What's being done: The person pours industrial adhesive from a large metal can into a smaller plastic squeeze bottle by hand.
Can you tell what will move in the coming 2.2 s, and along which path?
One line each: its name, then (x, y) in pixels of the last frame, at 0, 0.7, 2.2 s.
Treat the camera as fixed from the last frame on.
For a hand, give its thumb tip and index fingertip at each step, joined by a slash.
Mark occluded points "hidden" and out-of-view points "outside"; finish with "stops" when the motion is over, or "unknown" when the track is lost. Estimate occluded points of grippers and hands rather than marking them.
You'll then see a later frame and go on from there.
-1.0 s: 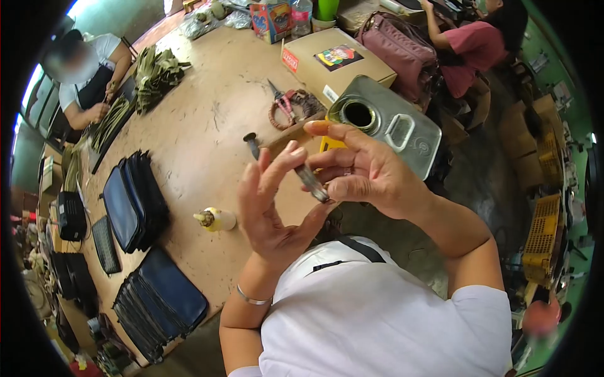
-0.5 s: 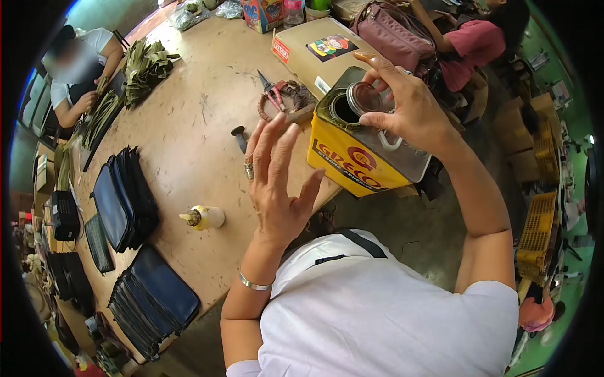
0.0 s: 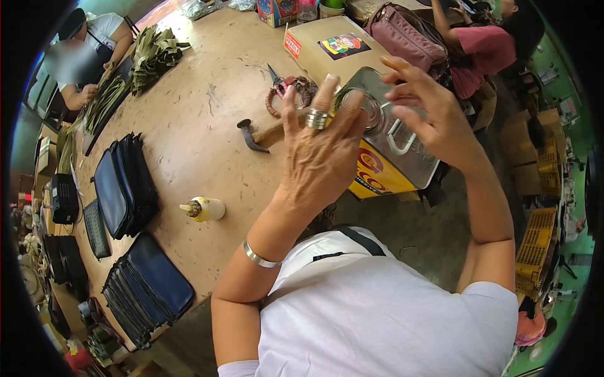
yellow Greco metal adhesive can: (385, 144) (352, 162) (54, 297)
left hand: (348, 138)/(362, 112) (281, 207)/(282, 174) (186, 323)/(176, 302)
right hand: (397, 111)/(389, 58) (403, 140)/(374, 91) unknown

